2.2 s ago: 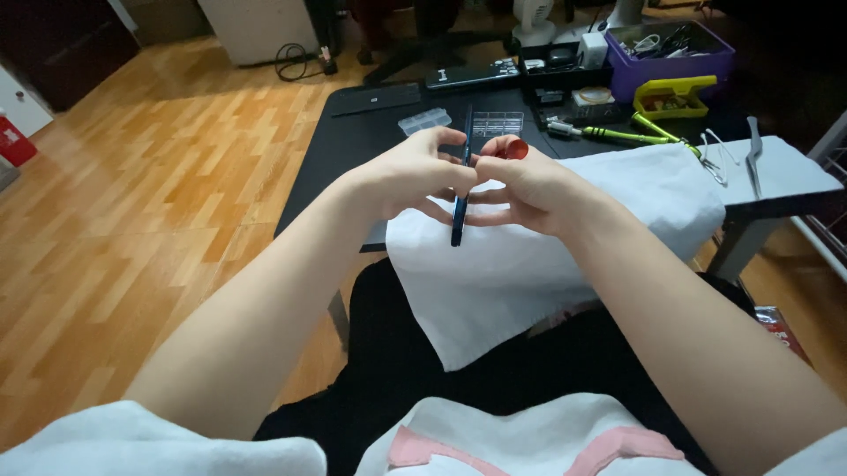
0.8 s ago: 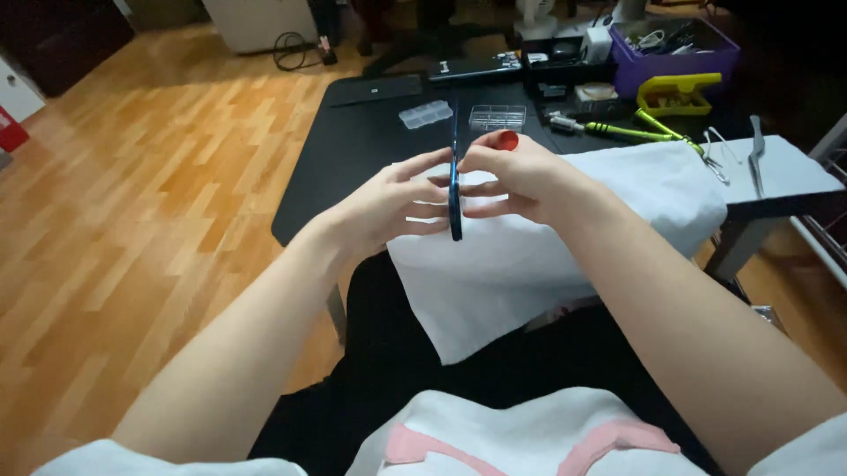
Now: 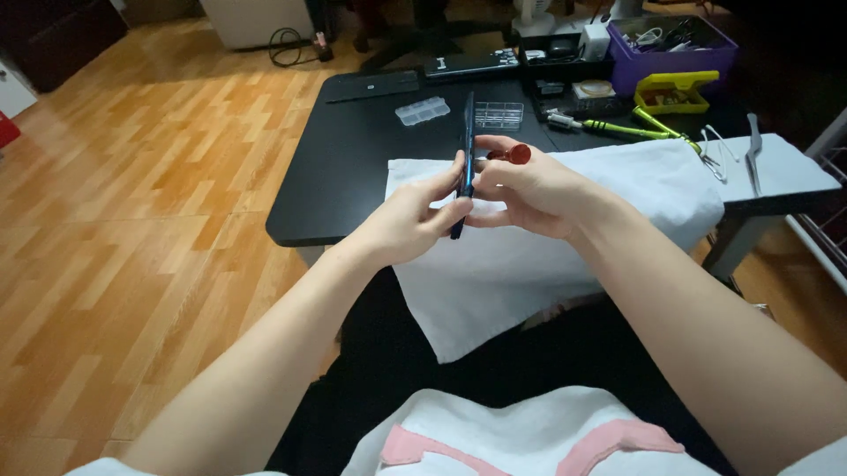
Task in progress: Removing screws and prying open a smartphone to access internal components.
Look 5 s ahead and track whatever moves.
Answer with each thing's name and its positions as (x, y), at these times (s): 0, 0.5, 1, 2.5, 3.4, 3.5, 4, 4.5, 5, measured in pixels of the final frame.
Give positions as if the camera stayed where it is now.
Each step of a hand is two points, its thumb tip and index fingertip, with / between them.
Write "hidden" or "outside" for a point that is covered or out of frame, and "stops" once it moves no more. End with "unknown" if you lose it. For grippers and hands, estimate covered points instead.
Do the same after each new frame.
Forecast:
dark blue smartphone: (467, 165) (475, 162) (477, 156) (481, 153) (475, 147) (475, 145) (481, 156) (478, 164) (465, 163)
red precision screwdriver: (511, 155) (526, 176) (532, 169) (532, 162) (519, 147) (520, 147) (536, 150) (549, 147) (567, 157)
left hand: (475, 201)/(470, 145) (484, 198)/(477, 157) (483, 198)/(479, 162) (489, 197)/(481, 165) (476, 179)/(472, 155) (475, 180)/(472, 156) (522, 204)/(484, 159) (436, 196)/(469, 161) (401, 208)/(440, 165)
right hand: (468, 186)/(471, 138) (484, 192)/(469, 155) (486, 181)/(468, 151) (492, 185)/(473, 153) (472, 178)/(471, 144) (473, 179)/(473, 145) (498, 177)/(488, 151) (491, 144)/(502, 154) (498, 151)/(525, 146)

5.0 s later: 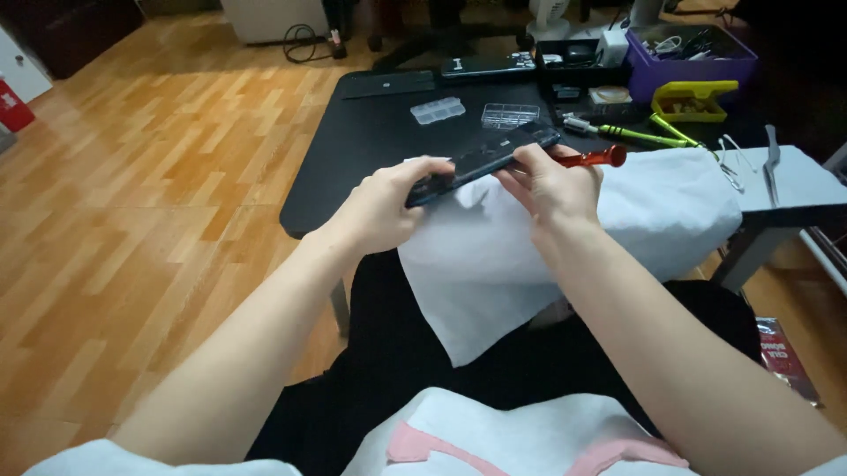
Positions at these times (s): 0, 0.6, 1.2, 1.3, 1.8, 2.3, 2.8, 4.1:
dark blue smartphone: (482, 161) (503, 138) (494, 126) (493, 140) (485, 186) (470, 173) (484, 170) (506, 199)
red precision screwdriver: (585, 159) (603, 165) (525, 206) (524, 193) (550, 187) (559, 178) (578, 158) (603, 160)
left hand: (416, 203)/(456, 162) (491, 165)/(508, 135) (471, 157)/(486, 120) (468, 170)/(480, 132) (496, 223)/(457, 192) (420, 196)/(433, 167) (428, 191)/(436, 177) (554, 185)/(553, 170)
right hand: (515, 151)/(541, 146) (543, 120)/(553, 123) (498, 206)/(515, 193) (498, 202)/(510, 181) (493, 212)/(512, 168) (510, 175)/(525, 152) (531, 149)/(546, 124) (574, 156)/(567, 138)

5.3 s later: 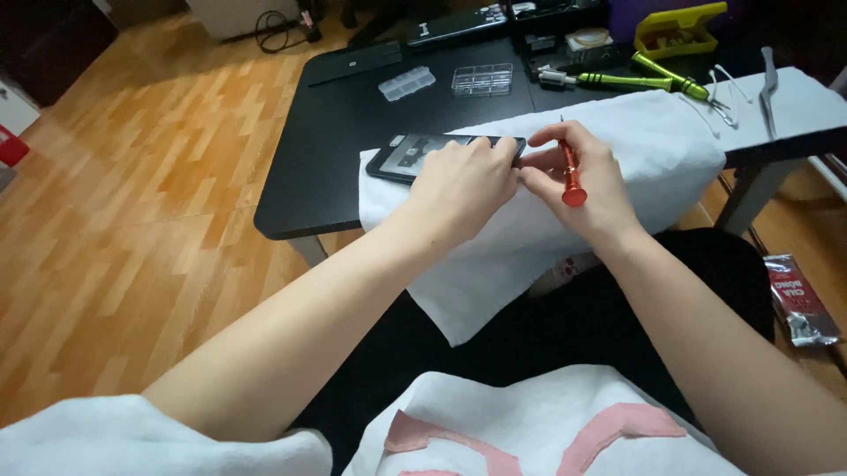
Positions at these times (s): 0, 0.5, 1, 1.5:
red precision screwdriver: (570, 169) (558, 168) (553, 170) (544, 180)
left hand: (510, 168)/(496, 161) (497, 192)/(476, 195) (489, 195)/(490, 186) (487, 200)/(489, 188)
right hand: (527, 173)/(529, 144) (518, 175)/(524, 150) (518, 184)/(533, 147) (509, 204)/(521, 164)

